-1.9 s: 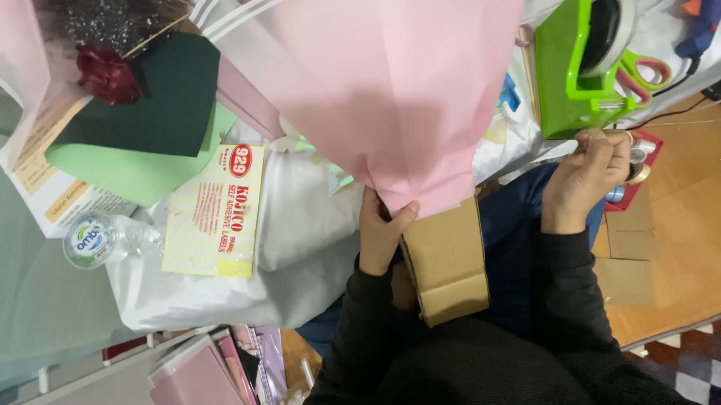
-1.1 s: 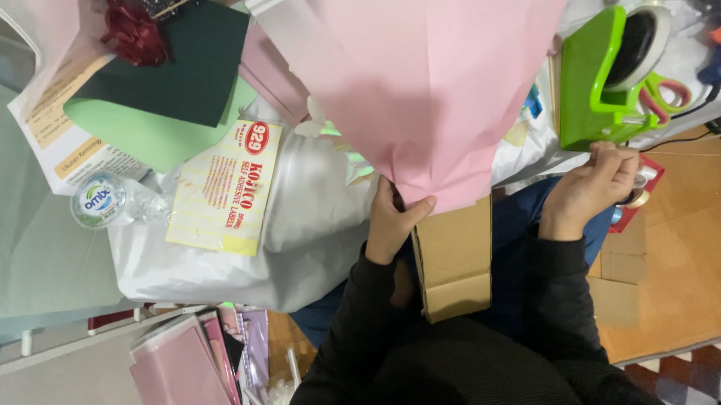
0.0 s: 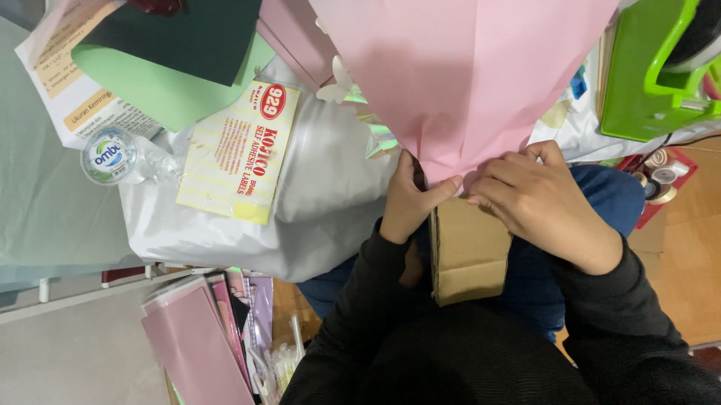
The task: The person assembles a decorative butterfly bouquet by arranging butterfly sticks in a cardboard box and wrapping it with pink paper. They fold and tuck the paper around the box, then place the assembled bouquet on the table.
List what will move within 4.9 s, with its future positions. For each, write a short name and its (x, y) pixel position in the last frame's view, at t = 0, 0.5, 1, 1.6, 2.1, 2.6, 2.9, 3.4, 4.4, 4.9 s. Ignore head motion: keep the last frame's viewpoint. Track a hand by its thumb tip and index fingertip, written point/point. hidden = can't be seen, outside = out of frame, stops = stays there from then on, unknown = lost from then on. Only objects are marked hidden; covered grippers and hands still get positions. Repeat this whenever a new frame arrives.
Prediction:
butterfly bouquet in cardboard box with pink paper: (471, 137) (468, 135) (468, 133) (469, 131) (476, 130) (479, 134) (481, 134) (474, 137) (453, 126) (445, 127)
left hand: (457, 181)/(436, 152) (457, 182)/(434, 158) (459, 183)/(429, 169) (461, 184)/(429, 171) (463, 185)/(434, 163) (466, 189)/(432, 175) (469, 192)/(439, 171) (461, 190)/(429, 178) (456, 183)/(421, 148) (455, 182)/(415, 141)
right hand: (467, 193)/(483, 197) (468, 185)/(479, 184) (470, 188)/(484, 187) (467, 189)/(485, 189) (453, 197)/(493, 189) (459, 193)/(504, 196) (467, 199)/(515, 202) (545, 186)/(579, 219) (461, 192)/(483, 231) (470, 228)/(496, 224)

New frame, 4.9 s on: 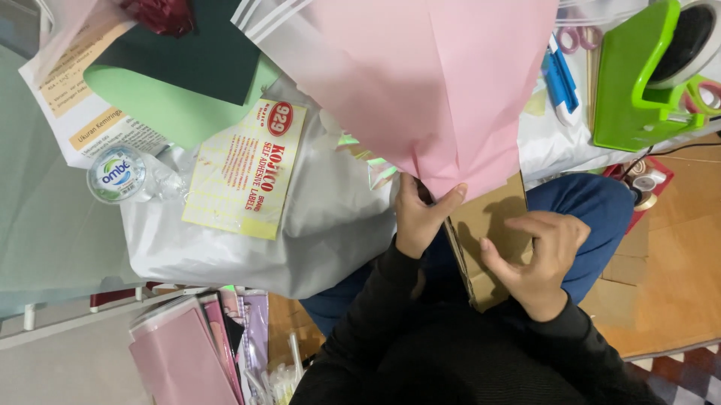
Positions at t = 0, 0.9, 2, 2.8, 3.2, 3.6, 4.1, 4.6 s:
butterfly bouquet in cardboard box with pink paper: (453, 137) (495, 179) (459, 196) (470, 184) (453, 176) (406, 182) stops
left hand: (462, 190)/(420, 151) (463, 280)/(404, 209) (325, 115)/(277, 82) (358, 236)/(351, 224) (440, 251)/(409, 211) (415, 256)/(391, 215) (409, 267)/(370, 224) (374, 241)/(368, 227)
right hand: (481, 233)/(506, 228) (473, 295)/(479, 231) outside (539, 35)/(552, 30) (519, 30)/(549, 24) (409, 47)/(431, 34) (529, 194)/(523, 192) (450, 237)/(462, 202)

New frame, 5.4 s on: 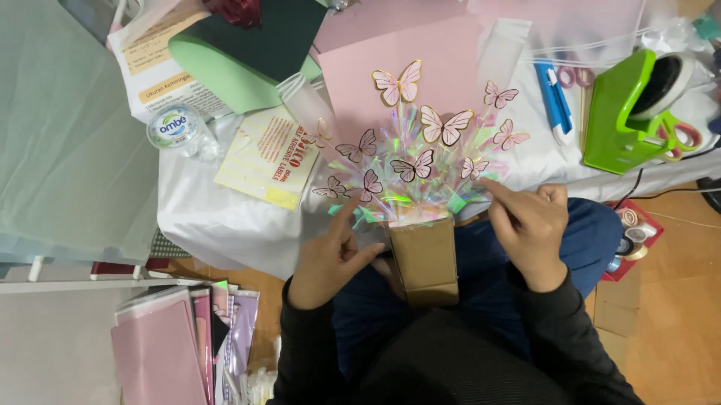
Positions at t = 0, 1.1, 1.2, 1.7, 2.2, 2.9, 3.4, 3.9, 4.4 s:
butterfly bouquet in cardboard box with pink paper: (415, 171) (415, 171) (415, 171) (426, 165) (413, 165) (410, 157) (419, 164) (409, 157) (410, 152)
left hand: (379, 248)/(357, 193) (374, 158)/(363, 128) (385, 160)/(371, 120) (369, 149)/(362, 152) (372, 149)/(368, 154) (370, 145)/(367, 136) (309, 115)/(309, 107) (340, 128)/(336, 124) (342, 126)/(341, 119)
right hand: (505, 191)/(482, 183) (561, 123)/(561, 131) (578, 122)/(578, 126) (537, 133)/(535, 126) (525, 135)/(527, 129) (530, 132)/(528, 124) (538, 101)/(549, 100) (541, 108)/(537, 114) (538, 108)/(536, 120)

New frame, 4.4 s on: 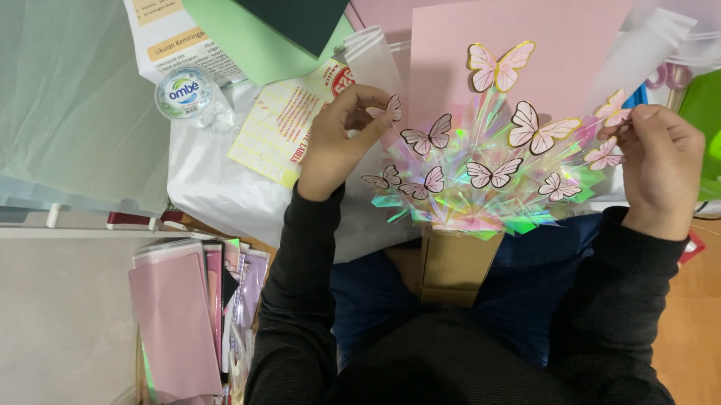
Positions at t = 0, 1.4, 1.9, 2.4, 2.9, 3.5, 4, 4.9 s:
left hand: (391, 114)/(390, 105) (487, 189)/(513, 170) (488, 174)/(485, 180) (463, 178)/(480, 187) (490, 177)/(484, 173) (494, 168)/(487, 166) (492, 169)/(484, 145) (488, 184)/(490, 167)
right hand: (633, 111)/(626, 126) (519, 264)/(517, 260) (490, 199)/(491, 208) (495, 199)/(483, 205) (487, 191)/(496, 208) (481, 192)/(491, 206) (523, 192)/(535, 199) (505, 164)/(512, 164)

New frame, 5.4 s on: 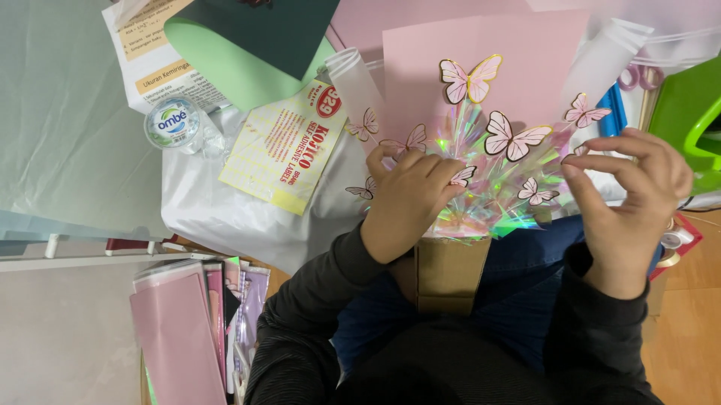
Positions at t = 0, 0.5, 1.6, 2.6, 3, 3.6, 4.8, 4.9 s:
left hand: (462, 184)/(456, 172) (360, 158)/(384, 140) (300, 204)/(331, 179) (434, 259)/(407, 224) (431, 254)/(412, 224) (430, 253)/(411, 225) (335, 97)/(310, 100) (331, 90)/(309, 99)
right hand: (562, 159)/(573, 165) (652, 183)/(627, 153) (637, 183)/(607, 158) (466, 258)/(498, 216) (470, 254)/(493, 219) (469, 256)/(491, 225) (608, 129)/(606, 120) (610, 125)/(607, 115)

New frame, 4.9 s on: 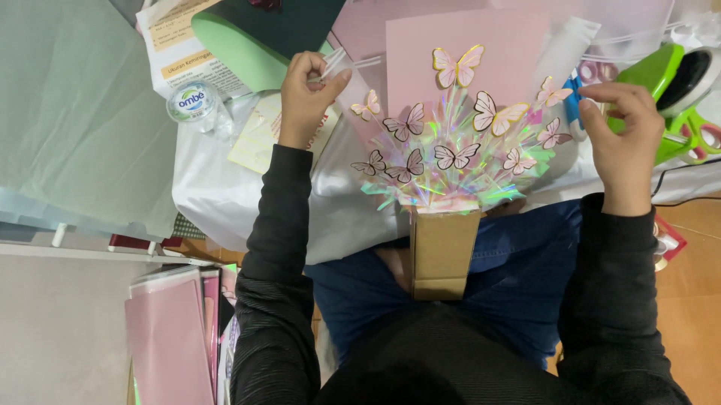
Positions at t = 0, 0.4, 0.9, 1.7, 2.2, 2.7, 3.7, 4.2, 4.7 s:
butterfly bouquet in cardboard box with pink paper: (453, 158) (454, 159) (455, 156) (463, 156) (595, 62) (580, 80) (594, 81) (579, 82) (548, 111)
single pink paper sheet: (366, 25) (366, 25) (366, 25) (366, 25) (366, 25) (422, 9) (435, 58) (416, 130) (392, 141)
stack of pink paper sheets: hidden (365, 39) (365, 39) (365, 39) (365, 39) (410, 21) (420, 58) (413, 50) (413, 50)
left hand: (347, 73)/(326, 81) (331, 74)/(317, 40) (348, 55)/(336, 36) (461, 246)/(429, 210) (418, 140)/(417, 121) (395, 68)/(399, 71) (396, 121)/(403, 131) (333, 143)/(353, 132) (303, 123)/(312, 104)
right hand: (587, 102)/(584, 93) (578, 38)/(592, 14) (576, 36)/(589, 9) (474, 254)/(491, 218) (590, 180)/(616, 161) (578, 177)/(600, 164) (611, 182)/(608, 165) (583, 182)/(598, 158) (547, 198)/(558, 179)

